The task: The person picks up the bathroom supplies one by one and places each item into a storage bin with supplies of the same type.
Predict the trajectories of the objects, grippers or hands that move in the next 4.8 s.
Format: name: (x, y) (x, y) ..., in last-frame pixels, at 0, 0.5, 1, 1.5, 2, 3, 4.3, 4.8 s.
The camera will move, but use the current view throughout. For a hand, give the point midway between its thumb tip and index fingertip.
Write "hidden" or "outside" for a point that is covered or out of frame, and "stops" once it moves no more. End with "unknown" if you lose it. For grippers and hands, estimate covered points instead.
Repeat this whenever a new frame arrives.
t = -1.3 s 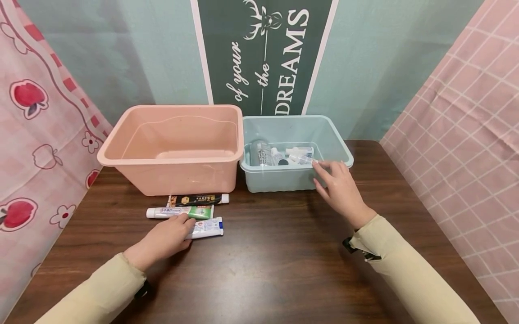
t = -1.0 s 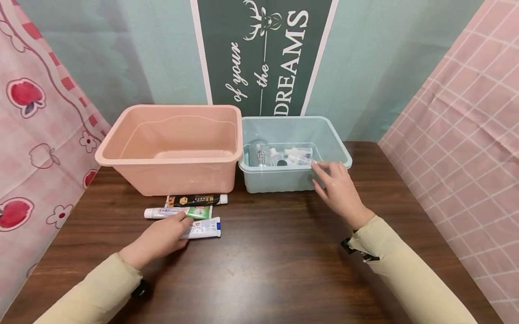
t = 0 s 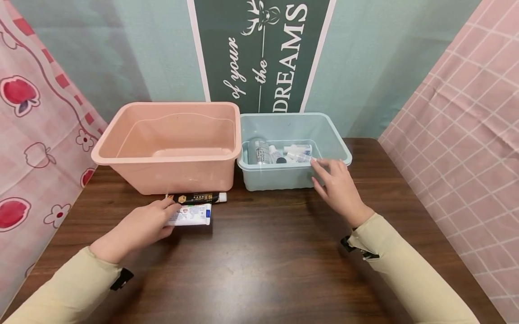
white and blue toothpaste tube: (178, 215) (175, 212) (172, 206) (166, 199) (164, 194) (158, 180) (147, 168) (153, 161)
left hand: (177, 219) (175, 213) (173, 207) (169, 201) (164, 196) (154, 183) (146, 170) (149, 166)

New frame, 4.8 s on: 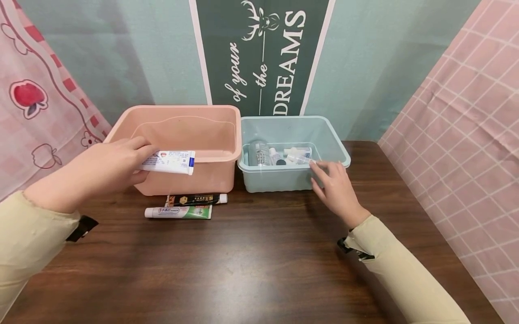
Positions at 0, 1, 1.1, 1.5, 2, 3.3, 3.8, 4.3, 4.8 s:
white and blue toothpaste tube: (155, 160) (161, 153) (161, 151) (166, 146) (164, 140) (164, 140) (166, 132) (169, 125) (174, 127)
left hand: (151, 166) (159, 155) (159, 154) (163, 150) (161, 142) (162, 142) (163, 132) (166, 126) (171, 129)

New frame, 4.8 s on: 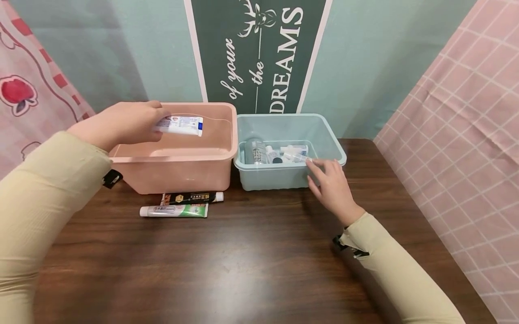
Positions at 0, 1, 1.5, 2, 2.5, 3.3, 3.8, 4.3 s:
white and blue toothpaste tube: (170, 124) (176, 121) (175, 120) (174, 112) (180, 107) (181, 105) (185, 109) (184, 132)
left hand: (167, 126) (174, 122) (174, 122) (171, 115) (176, 110) (179, 109) (183, 112) (179, 102)

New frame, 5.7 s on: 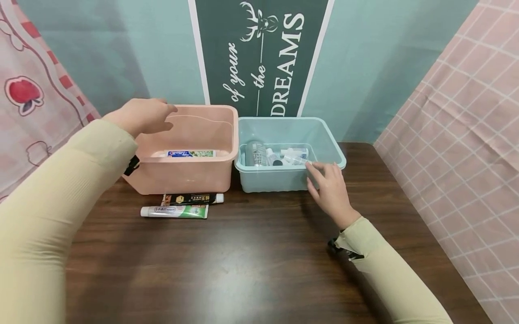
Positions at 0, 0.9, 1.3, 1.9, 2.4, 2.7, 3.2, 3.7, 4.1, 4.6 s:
left hand: (175, 118) (172, 133) (167, 143) (162, 155) (162, 170) (165, 177) (170, 187) (177, 199) (178, 208) (179, 213)

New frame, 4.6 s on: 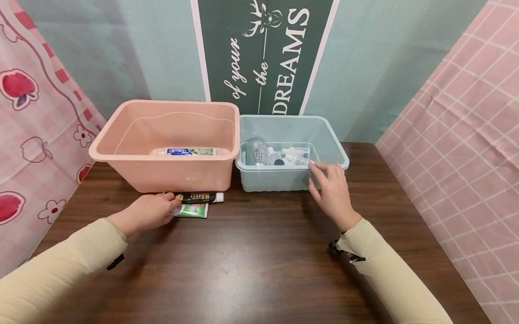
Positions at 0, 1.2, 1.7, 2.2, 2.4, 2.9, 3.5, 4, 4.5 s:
green and white toothpaste tube: (178, 211) (171, 207) (170, 195) (165, 191) (163, 190) (161, 187) (156, 181) (154, 174) (150, 164)
left hand: (178, 212) (172, 210) (167, 201) (161, 196) (160, 194) (159, 190) (153, 185) (152, 176) (143, 170)

